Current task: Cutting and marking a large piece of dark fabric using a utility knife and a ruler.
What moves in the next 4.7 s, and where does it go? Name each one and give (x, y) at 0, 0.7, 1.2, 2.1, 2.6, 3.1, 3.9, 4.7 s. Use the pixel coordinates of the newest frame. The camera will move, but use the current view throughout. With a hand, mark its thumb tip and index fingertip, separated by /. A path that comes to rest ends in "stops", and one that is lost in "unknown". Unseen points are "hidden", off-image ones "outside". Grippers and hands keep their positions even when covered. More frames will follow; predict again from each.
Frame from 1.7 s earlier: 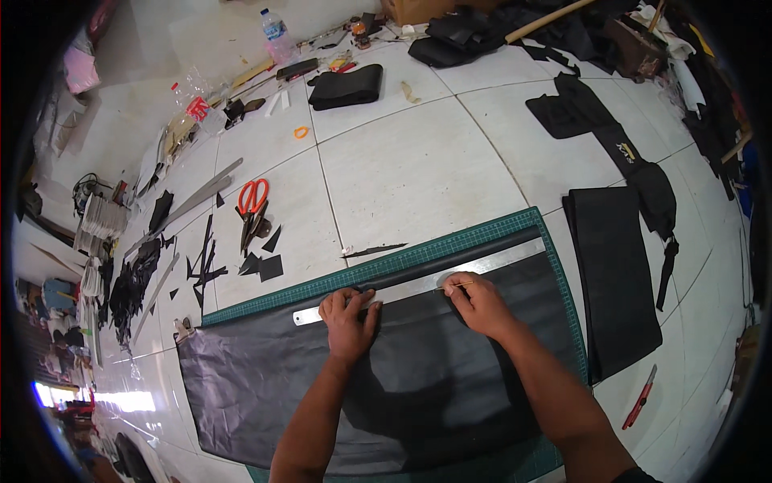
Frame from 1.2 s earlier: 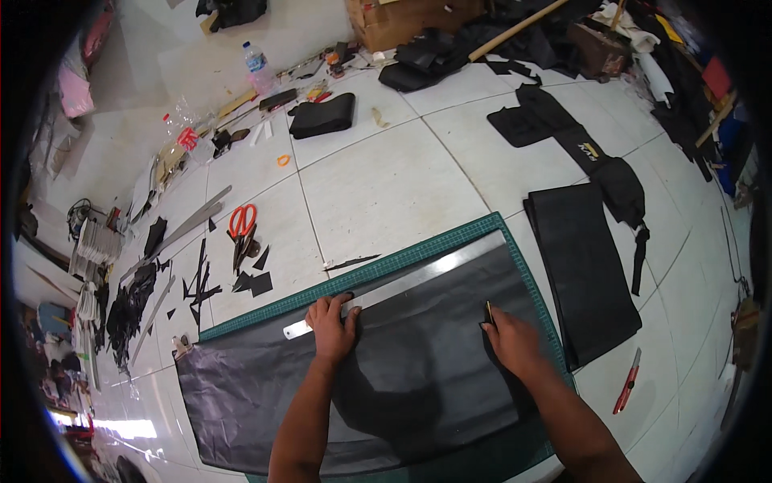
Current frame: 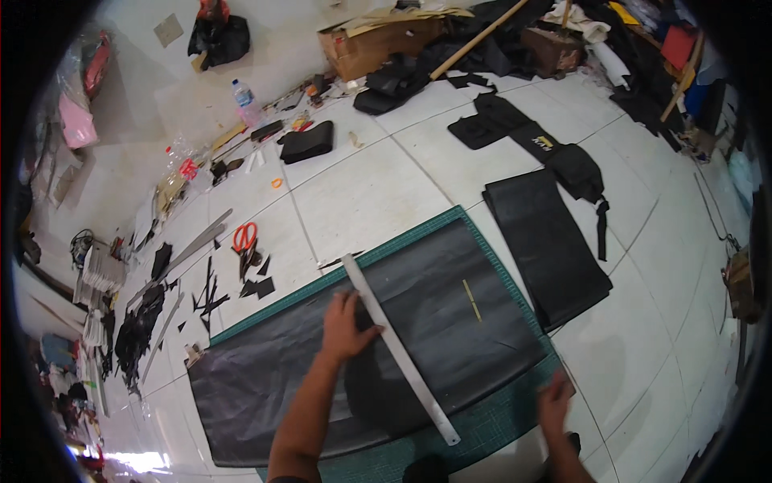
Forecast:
long steel ruler: (399, 351) (407, 333) (409, 340) (409, 344) (409, 340) stops
red utility knife: hidden (466, 417) (476, 416) (475, 417) (472, 412) (471, 410) (480, 403) (382, 270)
left hand: (381, 327)/(357, 292) (392, 314)/(372, 269) (390, 315)/(372, 269) unknown
right hand: (542, 384)/(553, 379) (452, 427)/(466, 424) (458, 428)/(471, 424) (459, 430)/(472, 426) (459, 429)/(476, 422) (458, 428)/(476, 419) (464, 421)/(484, 408) (388, 290)/(399, 284)

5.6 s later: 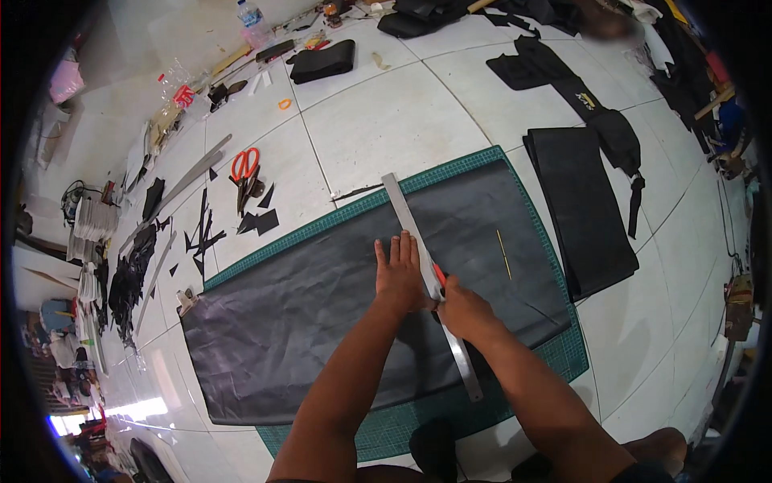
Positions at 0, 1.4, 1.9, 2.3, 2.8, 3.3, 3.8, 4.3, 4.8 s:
red utility knife: (440, 277) (428, 220) (414, 210) (427, 249) (481, 379) (556, 351) (556, 342) (553, 339) (569, 352)
right hand: (443, 302)/(451, 288) (428, 244)/(439, 235) (414, 230)/(428, 224) (429, 274)/(441, 262) (482, 403)/(493, 391) (530, 369)/(537, 366) (531, 335)/(544, 332) (530, 331)/(543, 321) (548, 342)/(564, 334)

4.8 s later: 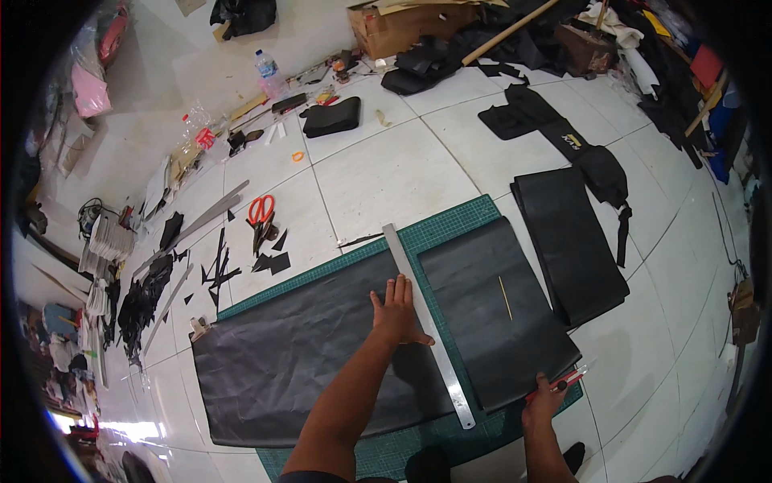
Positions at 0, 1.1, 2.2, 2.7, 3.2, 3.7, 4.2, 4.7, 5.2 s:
long steel ruler: (429, 328) (429, 328) (429, 328) (426, 329) (408, 336) (391, 340) stops
red utility knife: (562, 383) (635, 319) (508, 261) (538, 373) (453, 344) (432, 341) (439, 338) (523, 297) (497, 327)
large dark fabric sheet: (314, 360) (314, 360) (314, 360) (314, 360) (318, 358) (314, 358) (326, 357) (377, 342) (398, 341)
small rectangular dark fabric panel: (499, 313) (558, 249) (569, 248) stops
left hand: (430, 347)/(404, 279) (498, 184)/(489, 175) (383, 316)/(368, 302) (440, 340)/(420, 306) (421, 348)/(406, 313) (266, 441)/(256, 442) (279, 439)/(276, 440) (342, 436)/(323, 436) (379, 412)/(371, 406)
right hand: (541, 374)/(557, 366) (601, 317)/(614, 315) (515, 285)/(520, 277) (534, 397)/(542, 391) (448, 363)/(459, 354) (429, 358)/(439, 351) (434, 355)/(445, 350) (517, 316)/(526, 309) (487, 342)/(499, 332)

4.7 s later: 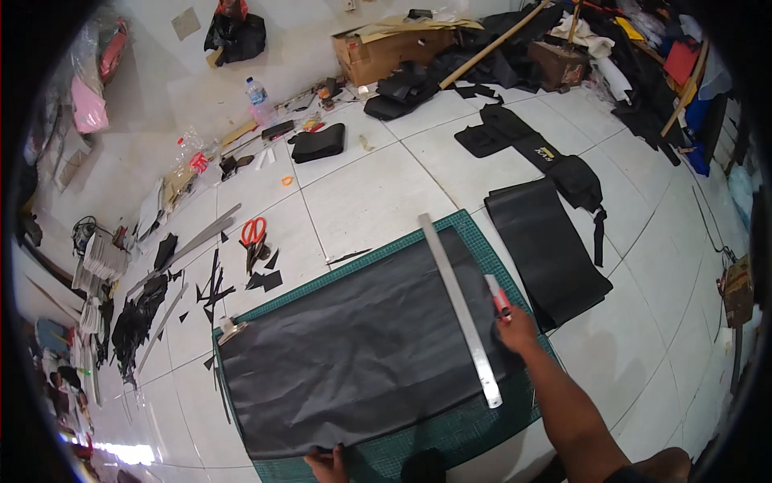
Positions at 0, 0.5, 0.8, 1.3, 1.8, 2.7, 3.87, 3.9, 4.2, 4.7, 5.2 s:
long steel ruler: (463, 312) (463, 312) (426, 337) (391, 344) (422, 400) (438, 402) (438, 392) stops
red utility knife: (501, 301) (476, 329) (477, 353) (579, 368) (577, 378) stops
thin yellow marking pen: (532, 386) (532, 386) (532, 386) (532, 386) (519, 383) hidden hidden hidden hidden (487, 376) (471, 390)
left hand: (337, 447)/(318, 449) (371, 420)/(363, 415) (426, 387)/(404, 369) (363, 399)/(353, 379) (366, 432)/(362, 416) (385, 433)/(385, 417) (385, 423)/(381, 410) stops
right hand: (499, 321)/(507, 314) (471, 347)/(482, 337) (461, 370)/(476, 366) (570, 378)/(584, 376) (515, 393)/(525, 394) (533, 352)/(537, 345) (521, 347)/(528, 341) (521, 347)/(528, 341) (524, 346)/(530, 341) (505, 364)/(492, 369) (461, 393)/(459, 389)

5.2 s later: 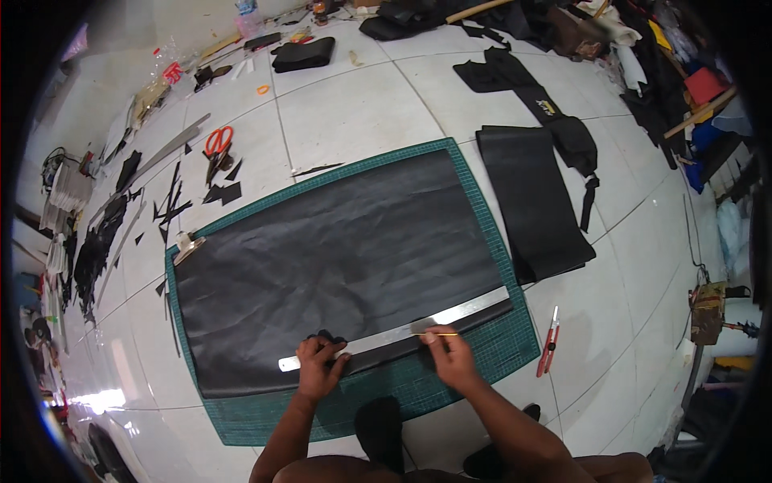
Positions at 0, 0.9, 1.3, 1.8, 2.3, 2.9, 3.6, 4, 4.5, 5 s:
long steel ruler: (399, 333) (401, 334) (401, 335) (400, 336) (398, 336) (398, 336) (398, 336) (398, 336) (387, 337) (314, 362)
thin yellow marking pen: (442, 334) (460, 308) (465, 308) (473, 307) (434, 335) (427, 338) (423, 341) (422, 342) (457, 309) hidden
left hand: (346, 359)/(343, 346) (342, 360)/(340, 348) (345, 360)/(343, 350) (347, 360)/(349, 348) (346, 361)/(350, 348) (348, 361)/(350, 347) (349, 360)/(351, 347) (348, 361)/(350, 348) (333, 361)/(335, 348) (260, 380)/(257, 371)
right hand: (429, 337)/(426, 331) (466, 299)/(468, 295) (471, 299)/(471, 295) (478, 297)/(476, 294) (425, 331)/(423, 331) (424, 342)/(427, 337) (422, 344)/(425, 339) (421, 344)/(424, 339) (466, 297)/(453, 295) (402, 323)/(404, 314)

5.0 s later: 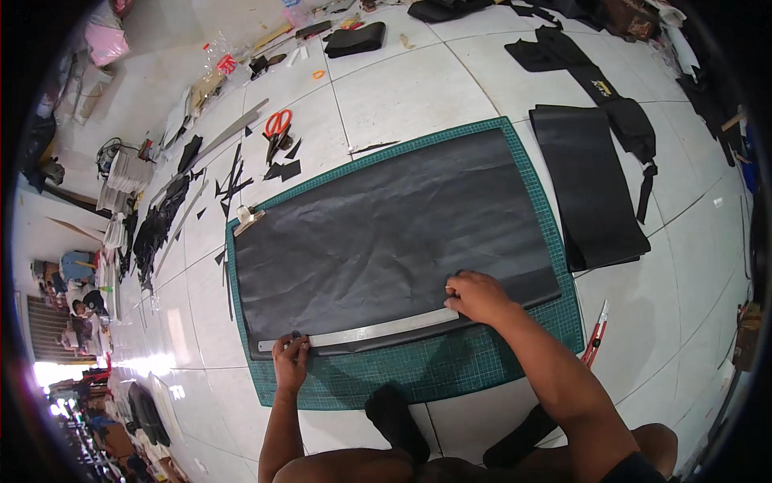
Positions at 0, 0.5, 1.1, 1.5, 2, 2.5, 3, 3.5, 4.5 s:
thin yellow marking pen: hidden hidden hidden hidden hidden hidden hidden (355, 328) (372, 339)
left hand: (306, 346)/(305, 339) (306, 344)/(301, 337) (308, 345)/(302, 337) (309, 346)/(304, 338) (318, 346)/(307, 337) (321, 344)/(310, 338) stops
right hand: (450, 301)/(453, 293) (444, 309)/(453, 296) (450, 312)/(463, 297) (451, 312)/(464, 298) (457, 312)/(469, 297) (461, 310)/(473, 295) (442, 302)/(454, 290) (349, 329)/(350, 329) (371, 344)/(371, 336)

